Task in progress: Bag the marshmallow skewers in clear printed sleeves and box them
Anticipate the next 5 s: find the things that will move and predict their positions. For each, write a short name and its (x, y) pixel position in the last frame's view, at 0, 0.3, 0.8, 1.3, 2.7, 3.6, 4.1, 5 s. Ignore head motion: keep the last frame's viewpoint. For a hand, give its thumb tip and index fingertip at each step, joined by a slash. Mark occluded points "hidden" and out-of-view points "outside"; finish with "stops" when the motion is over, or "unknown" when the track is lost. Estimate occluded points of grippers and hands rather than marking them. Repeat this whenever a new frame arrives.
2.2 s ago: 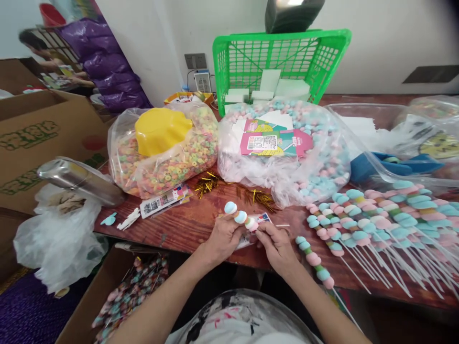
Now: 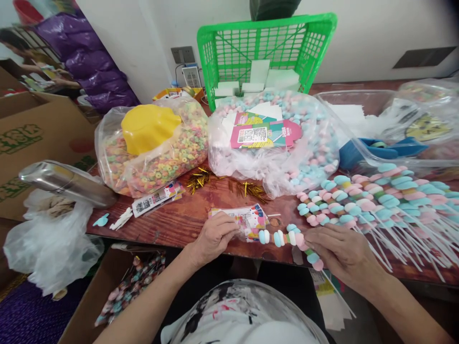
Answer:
pastel marshmallow skewer: (285, 238) (280, 238) (286, 232) (293, 238) (278, 249) (277, 256) (270, 239) (260, 231)
clear printed sleeve: (244, 228) (241, 229) (243, 232) (244, 229) (240, 236) (243, 234) (238, 236) (243, 235)
left hand: (237, 231)/(242, 232) (240, 239)/(244, 237) (241, 227)/(242, 227) (238, 227)/(240, 229) (238, 231)/(241, 234) (239, 231)/(240, 235) (236, 232)/(239, 237) (243, 246)/(242, 239)
right hand: (312, 242)/(303, 243) (309, 244)/(298, 244) (313, 246)/(306, 244) (317, 255)/(311, 251) (304, 262)/(296, 259) (298, 280)/(292, 274) (295, 252)/(286, 252) (289, 229)/(279, 229)

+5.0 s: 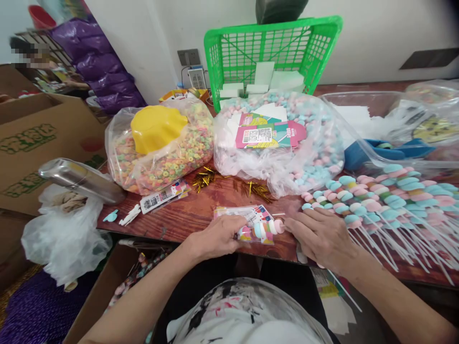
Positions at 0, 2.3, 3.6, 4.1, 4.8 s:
pastel marshmallow skewer: (266, 228) hidden (259, 227) (257, 226) (256, 231)
left hand: (249, 243)/(247, 236) (256, 232)/(254, 224) (244, 244)/(246, 228) (248, 233)/(248, 229) (249, 233)/(248, 225)

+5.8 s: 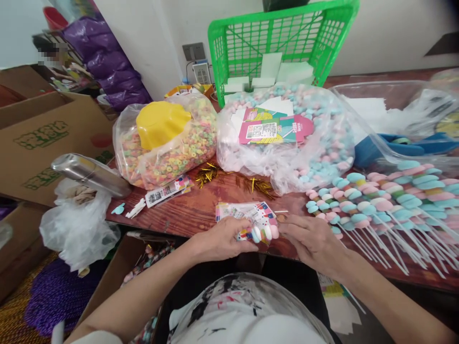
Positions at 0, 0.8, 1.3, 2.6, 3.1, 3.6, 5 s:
pastel marshmallow skewer: (263, 233) (261, 242) (268, 232) (263, 248) (258, 243) (251, 250) (264, 237)
clear printed sleeve: (245, 233) (247, 251) (253, 231) (249, 242) (241, 243) (229, 241) (243, 238)
left hand: (257, 248)/(253, 241) (261, 296)/(255, 259) (254, 236)/(252, 224) (252, 247)/(262, 225) (255, 273)/(250, 248) (249, 253)/(246, 252) (241, 242)/(241, 241)
right hand: (293, 233)/(276, 233) (294, 243)/(277, 241) (293, 236)/(287, 241) (286, 256)/(283, 265) (289, 249)/(275, 247) (275, 254)/(266, 258) (296, 244)/(285, 242)

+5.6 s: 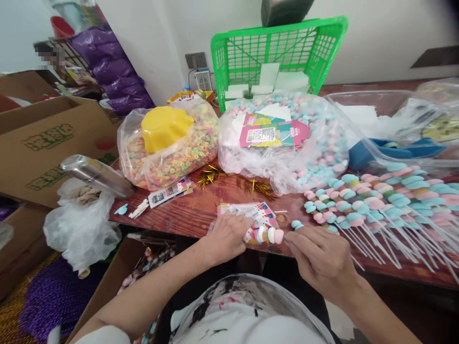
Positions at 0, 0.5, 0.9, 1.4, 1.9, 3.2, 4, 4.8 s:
pastel marshmallow skewer: (265, 234) (254, 236) (251, 234) (248, 235) (249, 231) (221, 256) (234, 235) (218, 224)
clear printed sleeve: (246, 234) (242, 233) (238, 230) (234, 223) (235, 225) (221, 256) (234, 235) (218, 224)
left hand: (243, 236)/(248, 232) (245, 236)/(249, 233) (240, 232)/(244, 231) (248, 227)/(245, 230) (247, 229)/(247, 230) (234, 230)/(235, 241) (230, 242)/(227, 257) (228, 212)/(227, 225)
right hand: (293, 242)/(285, 245) (277, 243)/(267, 244) (275, 243)/(266, 247) (270, 242)/(265, 252) (271, 237)/(263, 243) (237, 218)/(235, 224) (247, 222)/(249, 234) (254, 184)/(252, 187)

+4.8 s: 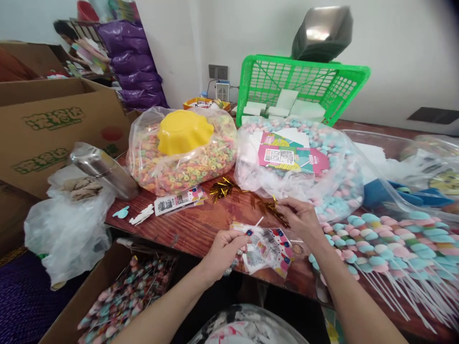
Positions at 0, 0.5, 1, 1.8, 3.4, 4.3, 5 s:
pastel marshmallow skewer: (240, 248) (260, 255) (269, 251) (277, 251) (287, 236) hidden hidden
pastel marshmallow skewer: (321, 272) (321, 272) (321, 272) (321, 272) (321, 272) hidden (344, 296)
clear printed sleeve: (240, 248) (260, 255) (269, 251) (279, 247) (287, 236) hidden hidden
gold twist tie: (275, 206) (263, 233) (277, 247) (283, 260) hidden hidden hidden
left hand: (253, 236)/(249, 251) (272, 240)/(270, 253) (275, 244)/(270, 262) (283, 258)/(274, 274) (279, 238)/(273, 241) (199, 282)/(202, 280) (266, 249)/(278, 242)
right hand: (278, 207)/(274, 210) (274, 241)/(256, 230) (284, 256)/(280, 251) (285, 261)/(287, 266) (286, 252)/(283, 262) (310, 277)/(305, 269) (351, 302)/(352, 291)

